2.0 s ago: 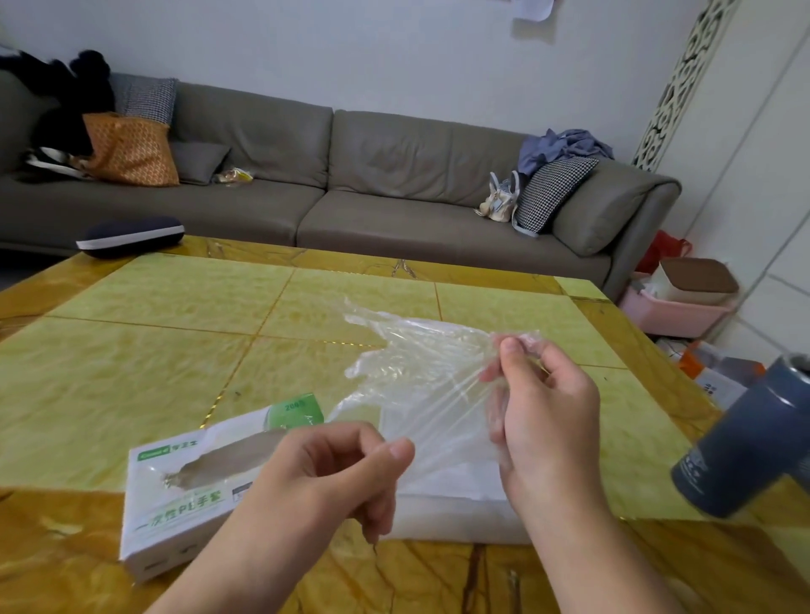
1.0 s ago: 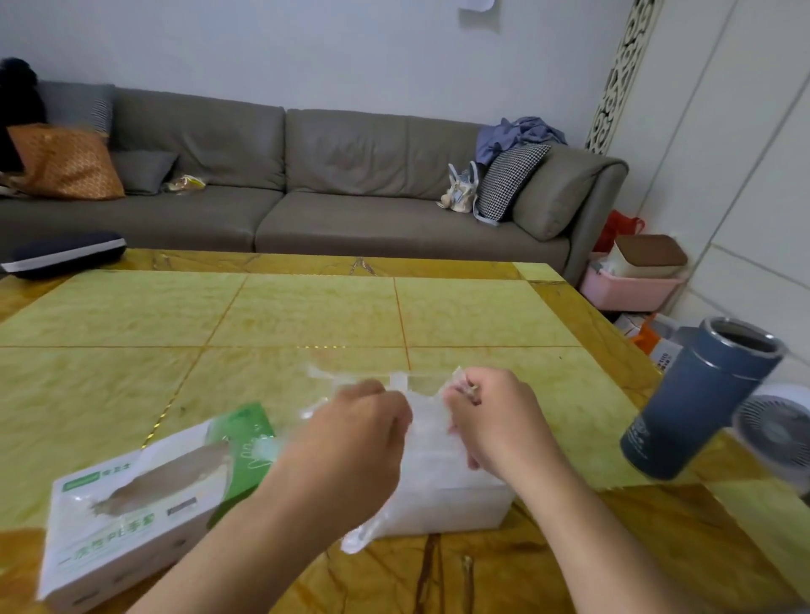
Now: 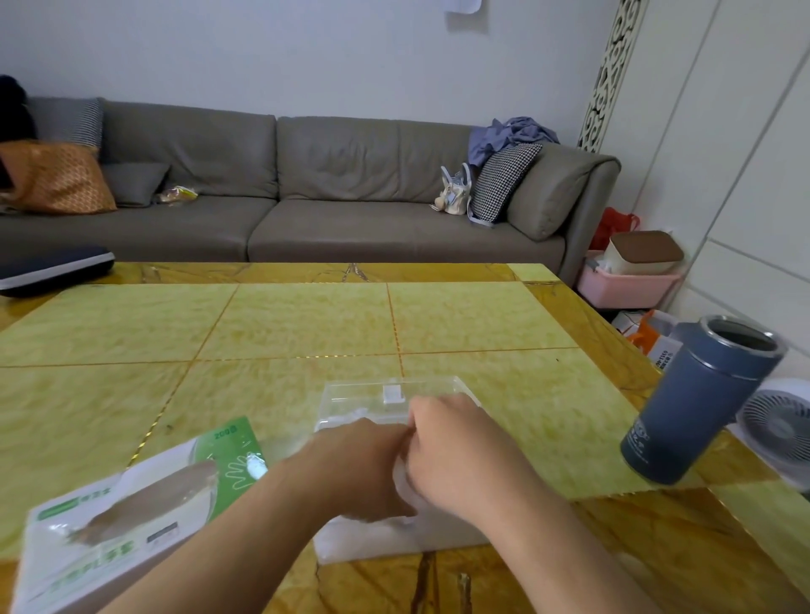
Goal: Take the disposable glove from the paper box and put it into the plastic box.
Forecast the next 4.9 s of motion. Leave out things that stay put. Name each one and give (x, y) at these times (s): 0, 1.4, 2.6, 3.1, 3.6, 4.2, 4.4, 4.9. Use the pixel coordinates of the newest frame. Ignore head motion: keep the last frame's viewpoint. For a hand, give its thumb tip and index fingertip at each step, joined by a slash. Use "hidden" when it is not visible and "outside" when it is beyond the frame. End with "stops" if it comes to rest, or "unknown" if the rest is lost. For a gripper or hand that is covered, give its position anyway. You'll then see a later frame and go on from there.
clear disposable glove: hidden hidden hidden (120, 483) (172, 398) (233, 448) (221, 450) (247, 491)
left hand: (412, 504)/(407, 466) (363, 499)/(366, 459) (155, 484)/(125, 508) (124, 423)/(136, 419) (135, 417)/(147, 412) (250, 503)/(247, 406) (177, 400)/(199, 410) (179, 400)/(192, 420)
right hand: (426, 440)/(423, 453) (443, 505)/(424, 454) (198, 585)/(167, 475) (194, 583)/(165, 480) (158, 456)/(200, 395) (291, 413)/(287, 433) (290, 421)/(288, 435) (307, 419)/(303, 437)

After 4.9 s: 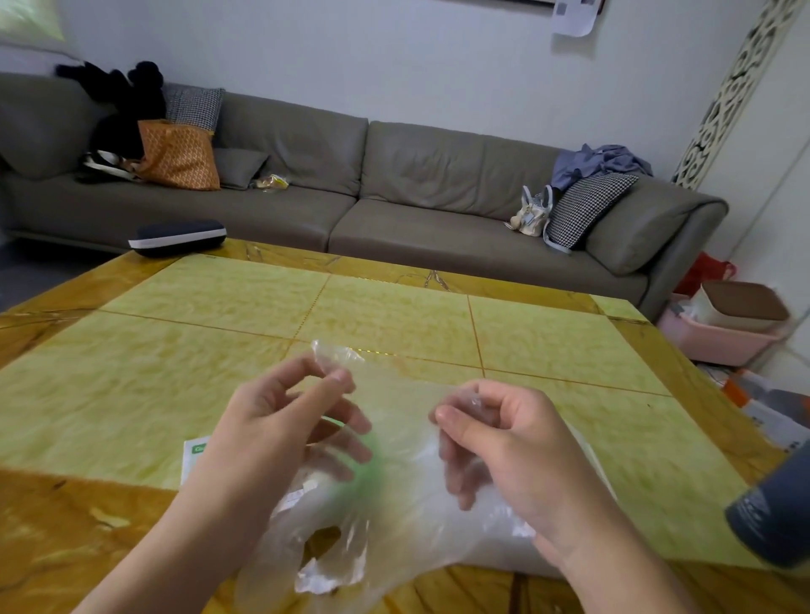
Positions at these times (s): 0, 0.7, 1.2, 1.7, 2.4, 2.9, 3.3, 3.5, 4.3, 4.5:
white and green paper glove box: (285, 487) (285, 487) (285, 487) (285, 487) (285, 487) (285, 487) (285, 487) (285, 487) (301, 469) (274, 458)
clear disposable glove: (392, 475) (514, 455) (538, 481) (512, 496) (522, 503) (514, 508) (517, 497) (518, 495) hidden hidden
left hand: (345, 379)/(349, 399) (505, 350)/(517, 340) (537, 513)/(510, 449) (511, 525)/(510, 469) (519, 513)/(508, 494) (465, 507)/(483, 432) (459, 483)/(492, 459) (467, 476)/(483, 480) (302, 430)/(292, 456) (312, 462)/(278, 497)
right hand: (445, 419)/(442, 435) (569, 408)/(570, 439) (586, 448)/(606, 465) (536, 485)/(538, 481) (530, 525)/(538, 508) (554, 541)/(527, 459) (543, 502)/(532, 483) (534, 512)/(519, 485) (407, 488)/(380, 390) (325, 601)/(329, 513)

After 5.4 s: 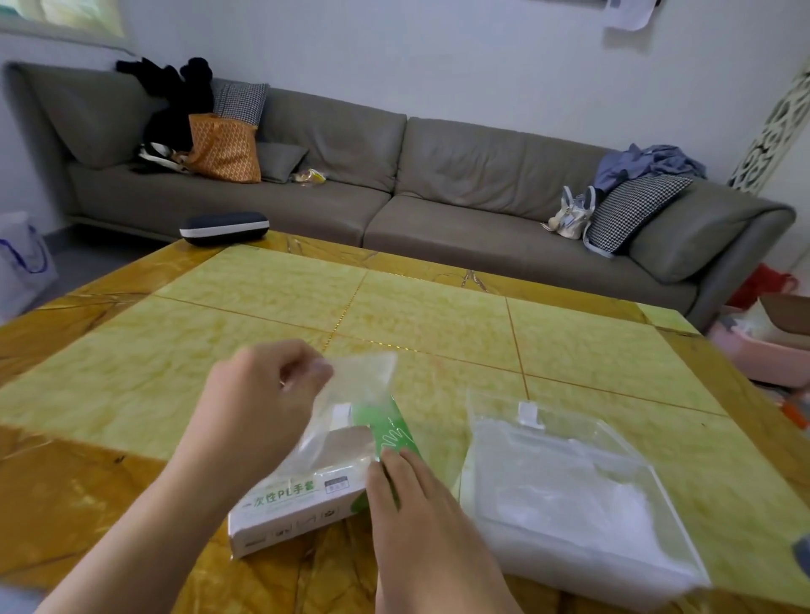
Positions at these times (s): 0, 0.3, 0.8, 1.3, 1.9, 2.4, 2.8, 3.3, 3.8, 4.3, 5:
white and green paper glove box: (327, 479) (329, 460) (299, 469) stops
clear disposable glove: (339, 399) (334, 367) (415, 392) (439, 435) (450, 454) (457, 436) (458, 445) (502, 505) (521, 520) (597, 484) (607, 499)
left hand: (326, 363)/(334, 374) (319, 333)/(335, 338) (400, 369)/(411, 377) (435, 403)/(408, 418) (456, 420)/(439, 430) (429, 387)/(433, 392) (429, 390)/(428, 406) (428, 393)/(420, 419) (446, 420)/(443, 396) (635, 433)/(647, 410) (602, 531)/(596, 458)
right hand: (379, 521)/(372, 443) (389, 498)/(375, 426) (405, 504)/(375, 451) (527, 382)/(489, 402) (497, 428)/(507, 375) (468, 448)/(468, 445) (515, 413)/(513, 408) (537, 433)/(544, 438) (543, 445)/(557, 461) (632, 438)/(645, 467) (621, 474)/(652, 493)

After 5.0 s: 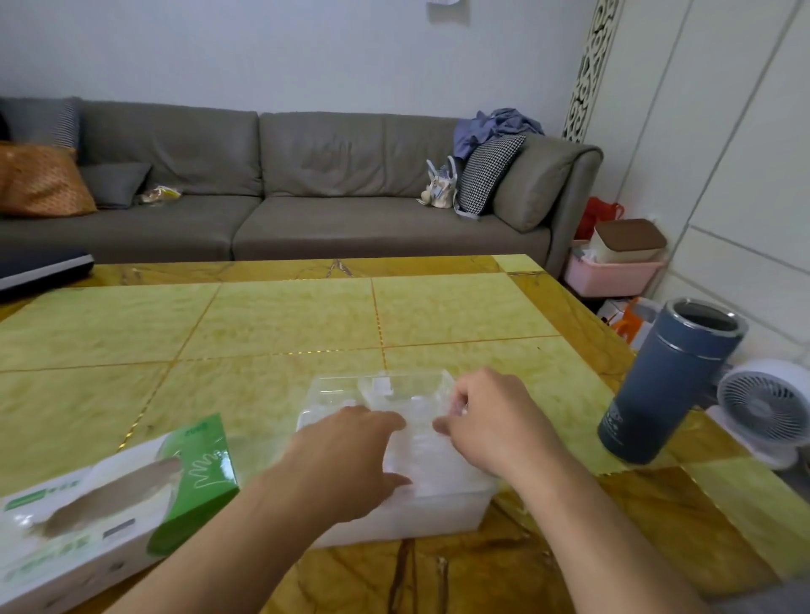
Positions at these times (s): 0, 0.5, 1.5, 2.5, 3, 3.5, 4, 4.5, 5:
white and green paper glove box: (108, 516) (108, 516) (108, 516) (126, 505) (133, 529) (126, 523) (115, 529) stops
clear disposable glove: (424, 443) (396, 459) (388, 478) hidden hidden hidden hidden hidden hidden
clear disposable glove: hidden hidden hidden hidden (129, 483) (122, 401) (170, 425) (223, 450) (215, 426)
left hand: (416, 474)/(414, 409) (400, 477)/(403, 454) (319, 482)/(354, 454) (176, 489)/(139, 540) (141, 435)/(141, 436) (76, 396)/(86, 409) (184, 484)/(175, 467) (165, 428)/(193, 436) (110, 380)/(175, 400)
right hand: (435, 417)/(460, 425) (418, 432)/(404, 414) (424, 498)/(411, 446) (199, 533)/(171, 456) (198, 538)/(174, 442) (200, 549)/(183, 462) (203, 384)/(233, 391) (283, 396)/(270, 392) (302, 380)/(295, 385)

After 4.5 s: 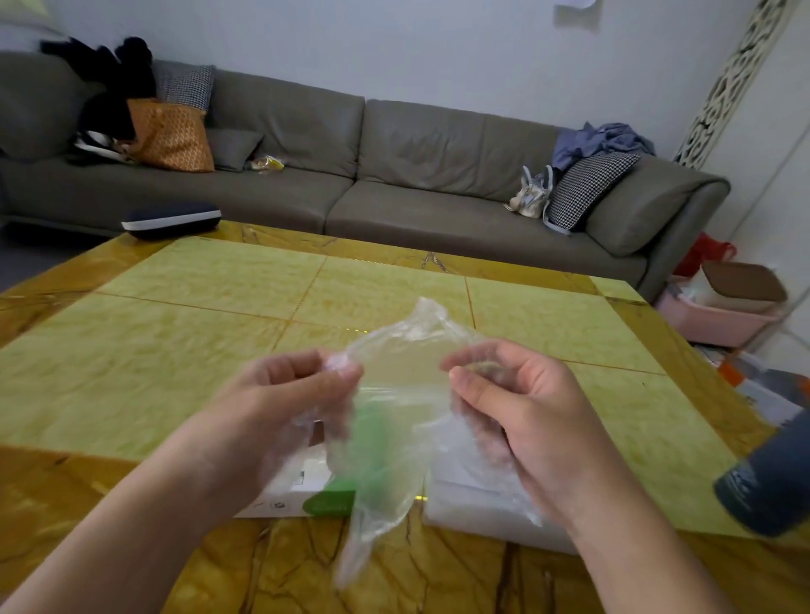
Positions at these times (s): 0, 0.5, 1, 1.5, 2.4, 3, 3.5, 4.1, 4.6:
clear disposable glove: (399, 418) (390, 394) (397, 347) (403, 334) (407, 365) (446, 375) (546, 410) (544, 463) (526, 467)
left hand: (366, 386)/(363, 398) (321, 333)/(351, 361) (317, 346)/(376, 361) (414, 398)/(406, 412) (450, 421)/(441, 445) (408, 361)/(405, 376) (550, 368)/(546, 352) (538, 477)/(518, 419) (522, 479)/(524, 444)
right hand: (453, 380)/(447, 374) (467, 369)/(465, 372) (494, 350)/(494, 351) (495, 350)/(492, 359) (486, 359)/(483, 374) (514, 371)/(511, 382) (591, 393)/(592, 406) (603, 439)/(608, 450) (555, 455)/(554, 457)

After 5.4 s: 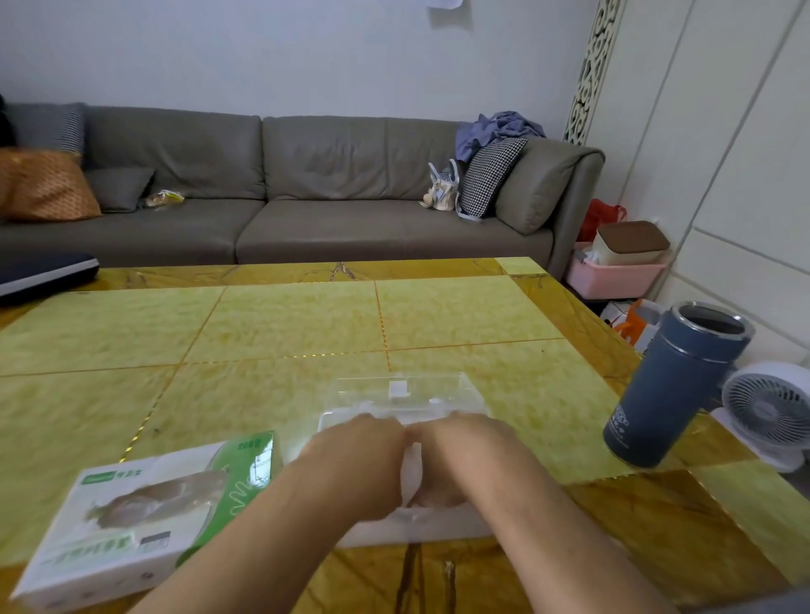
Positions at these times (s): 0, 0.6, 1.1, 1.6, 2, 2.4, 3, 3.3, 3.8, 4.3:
white and green paper glove box: (149, 516) (149, 516) (149, 516) (149, 516) (141, 509) (122, 532) (45, 539) stops
clear disposable glove: hidden hidden hidden hidden hidden (152, 446) (263, 421) (245, 481) (221, 501) (181, 436)
left hand: (395, 469)/(391, 455) (356, 485)/(375, 461) (346, 483)/(366, 456) (227, 428)/(227, 442) (190, 489)/(156, 529) (138, 425)/(125, 428) (239, 469)/(219, 393) (239, 430)/(281, 424) (220, 427)/(239, 443) (144, 393)/(167, 393)
right hand: (417, 500)/(418, 480) (456, 486)/(457, 482) (445, 485)/(447, 479) (398, 439)/(363, 385) outside/(222, 556) (221, 579)/(195, 499) (261, 402)/(252, 424) (262, 414)/(240, 428) (243, 448)/(252, 439) (276, 471)/(293, 475)

